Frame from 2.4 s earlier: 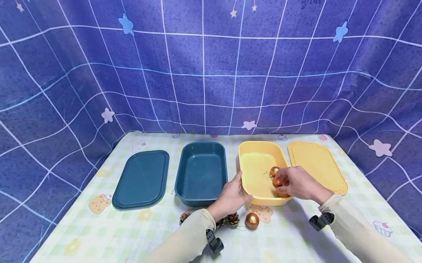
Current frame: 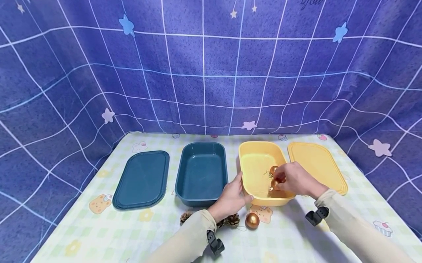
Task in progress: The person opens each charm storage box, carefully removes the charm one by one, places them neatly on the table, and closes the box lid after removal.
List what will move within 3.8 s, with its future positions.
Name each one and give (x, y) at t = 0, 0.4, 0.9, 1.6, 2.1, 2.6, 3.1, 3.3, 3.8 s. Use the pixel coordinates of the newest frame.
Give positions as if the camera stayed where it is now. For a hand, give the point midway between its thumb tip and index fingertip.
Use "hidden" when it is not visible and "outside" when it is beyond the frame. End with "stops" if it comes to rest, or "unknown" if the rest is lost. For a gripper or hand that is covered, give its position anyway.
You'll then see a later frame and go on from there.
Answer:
shiny copper ball ornament: (276, 185) (276, 184) (277, 186) (278, 189) (280, 192) (282, 194) (282, 199) (283, 200) (283, 205)
right hand: (270, 184) (270, 185) (270, 186) (271, 189) (273, 191) (274, 194) (275, 200) (277, 203) (277, 207)

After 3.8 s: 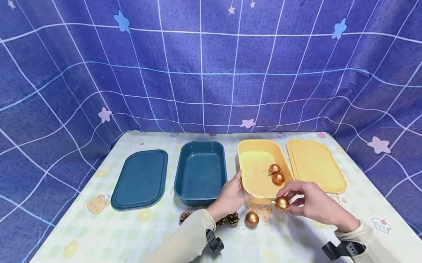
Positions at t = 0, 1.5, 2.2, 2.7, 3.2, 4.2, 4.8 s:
shiny copper ball ornament: (282, 204) (279, 215) (274, 217) (269, 217) stops
right hand: (276, 206) (272, 219) (268, 221) (265, 220) (264, 221) stops

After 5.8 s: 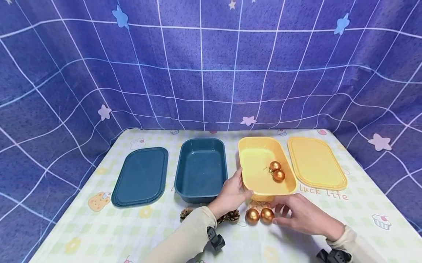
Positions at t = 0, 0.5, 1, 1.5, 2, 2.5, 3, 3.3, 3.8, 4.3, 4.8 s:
shiny copper ball ornament: (278, 176) (278, 176) (278, 176) (277, 175) (276, 173) (273, 175) (274, 174) (273, 174) (270, 174) stops
right hand: (266, 217) (270, 187) (266, 170) (268, 170) (275, 176) (272, 177) (267, 175) stops

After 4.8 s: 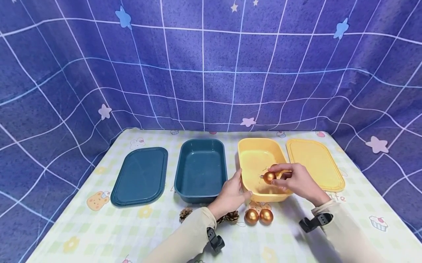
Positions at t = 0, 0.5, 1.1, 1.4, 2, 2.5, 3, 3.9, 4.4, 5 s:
shiny copper ball ornament: (269, 178) (272, 181) (281, 189) (282, 197) (286, 204) (285, 210) (283, 214) (280, 216) stops
right hand: (265, 177) (268, 180) (276, 189) (276, 196) (280, 205) (277, 212) (277, 216) (273, 218) (273, 218) (276, 213)

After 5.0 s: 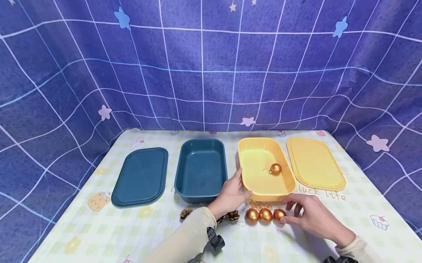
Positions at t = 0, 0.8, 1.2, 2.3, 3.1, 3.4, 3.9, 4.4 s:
right hand: (276, 213) (272, 169) (268, 165) (270, 167) (270, 169) (269, 169) (270, 168) (275, 170)

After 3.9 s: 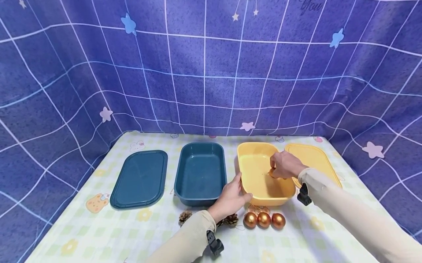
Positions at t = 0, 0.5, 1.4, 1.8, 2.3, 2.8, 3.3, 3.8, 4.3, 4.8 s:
shiny copper ball ornament: (274, 172) (277, 171) (289, 175) (290, 185) (292, 194) (295, 213) (293, 219) stops
right hand: (269, 172) (274, 173) (282, 177) (282, 186) (285, 197) (287, 216) (287, 221) stops

